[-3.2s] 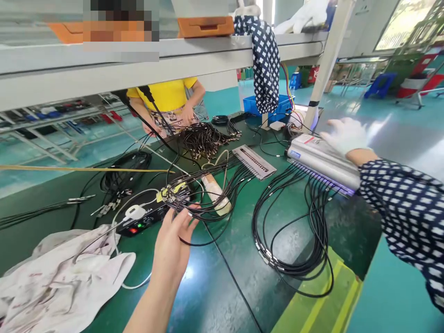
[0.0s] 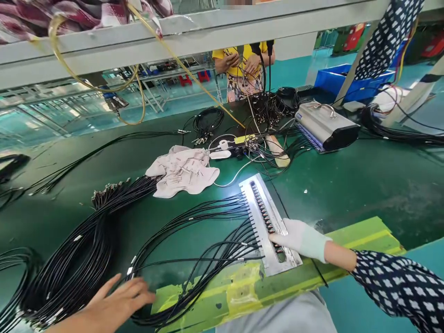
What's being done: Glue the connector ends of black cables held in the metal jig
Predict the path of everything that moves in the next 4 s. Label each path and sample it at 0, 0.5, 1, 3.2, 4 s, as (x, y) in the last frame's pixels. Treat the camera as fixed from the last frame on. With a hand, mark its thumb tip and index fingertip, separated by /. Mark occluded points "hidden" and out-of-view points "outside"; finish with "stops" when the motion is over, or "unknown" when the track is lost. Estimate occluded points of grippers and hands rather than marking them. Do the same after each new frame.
slotted metal cable jig: (268, 223) (261, 227) (261, 227) (263, 215) (265, 219)
bundle of black cables: hidden (175, 261) (170, 252) (192, 226) (192, 220)
right hand: (271, 234)/(280, 237) (264, 246)/(282, 237) (270, 242)/(272, 229) (246, 135)/(243, 134) (267, 193)/(265, 181)

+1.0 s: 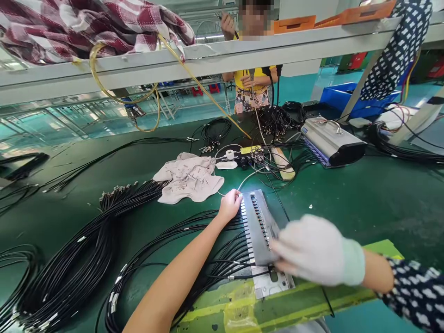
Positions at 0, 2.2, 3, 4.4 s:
slotted metal cable jig: (264, 242) (267, 228) (269, 233) (269, 233)
bundle of black cables: (173, 264) (197, 237) (197, 232) (192, 239)
left hand: (244, 198)/(241, 193) (240, 214)/(236, 197) (222, 202)/(219, 209) (230, 246)/(217, 259)
right hand: (274, 260)/(277, 246) (252, 148)/(249, 147) (271, 206)/(270, 193) (271, 206)/(268, 194)

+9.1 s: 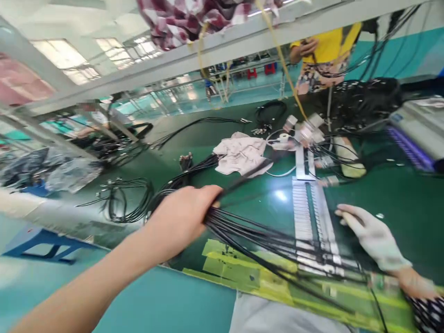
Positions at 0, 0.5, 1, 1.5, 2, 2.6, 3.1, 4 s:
bundle of black cables: (232, 217) (251, 214) (244, 213) (240, 215) (246, 210) (258, 198) (261, 195) (255, 204)
left hand: (205, 208)/(214, 196) (261, 194)/(252, 195) (292, 195)/(287, 190) (288, 197)/(289, 190) (286, 195)/(287, 198) (295, 187)/(299, 187) (293, 185)/(301, 185) (300, 189)/(308, 187)

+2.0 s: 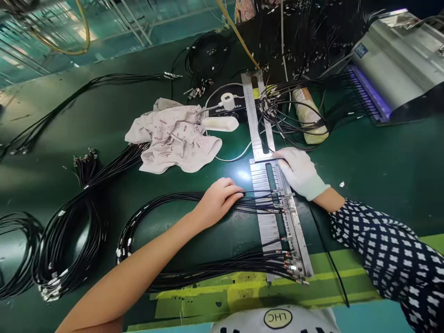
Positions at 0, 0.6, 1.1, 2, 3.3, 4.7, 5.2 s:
bundle of black cables: (187, 239) (199, 219) (204, 212) (198, 226) (204, 213) (200, 227) (206, 220)
left hand: (241, 195)/(245, 194) (253, 179)/(257, 177) (250, 175)/(260, 173) (260, 178)/(269, 172) (250, 179)/(258, 176) (257, 190)/(260, 188) (252, 184)/(259, 182)
right hand: (281, 163)/(275, 158) (294, 168)/(288, 155) (292, 167)/(285, 157) (293, 166)/(285, 159) (290, 166)/(284, 158) (296, 176)/(289, 168) (295, 175)/(288, 168)

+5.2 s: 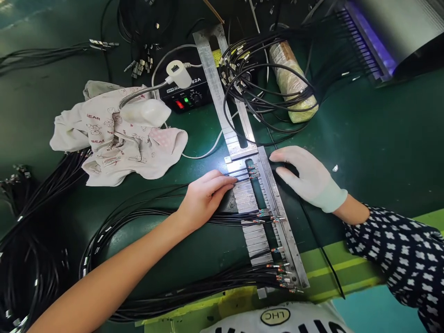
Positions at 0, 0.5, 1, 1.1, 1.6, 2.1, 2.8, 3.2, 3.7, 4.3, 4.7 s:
left hand: (228, 187)/(236, 182) (229, 187)/(240, 181) (224, 190)/(238, 181) (232, 188)/(245, 181) (237, 223)/(238, 217) (236, 214)/(234, 215) (235, 192)/(243, 185) (229, 195)/(242, 186) (239, 206)/(241, 201) (224, 200)/(238, 192) (225, 202)/(237, 193)

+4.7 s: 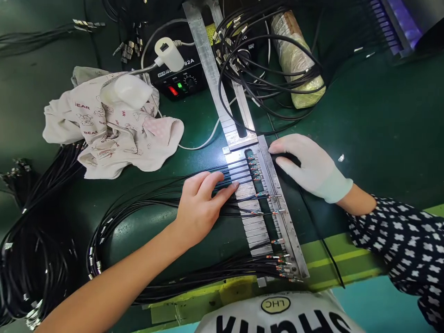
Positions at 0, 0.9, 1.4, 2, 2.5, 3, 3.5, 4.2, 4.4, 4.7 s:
bundle of black cables: (166, 239) (165, 247) (168, 241) (165, 249) (163, 249) (166, 244) (169, 239) (162, 250) stops
left hand: (224, 193)/(236, 185) (232, 203)/(236, 202) (233, 194)/(242, 187) (242, 197)/(254, 187) (242, 217)/(247, 212) (221, 204)/(236, 195) (220, 204)/(239, 194) (246, 202)/(258, 194) (242, 210)/(251, 200) (231, 229)/(237, 226)
right hand: (280, 159)/(268, 152) (281, 160)/(270, 154) (280, 159)/(268, 155) (281, 161)/(270, 156) (285, 169)/(274, 162) (285, 169)/(274, 161) (284, 169)/(273, 162) (286, 175)/(276, 168) (288, 187)/(278, 179) (286, 188)/(275, 180)

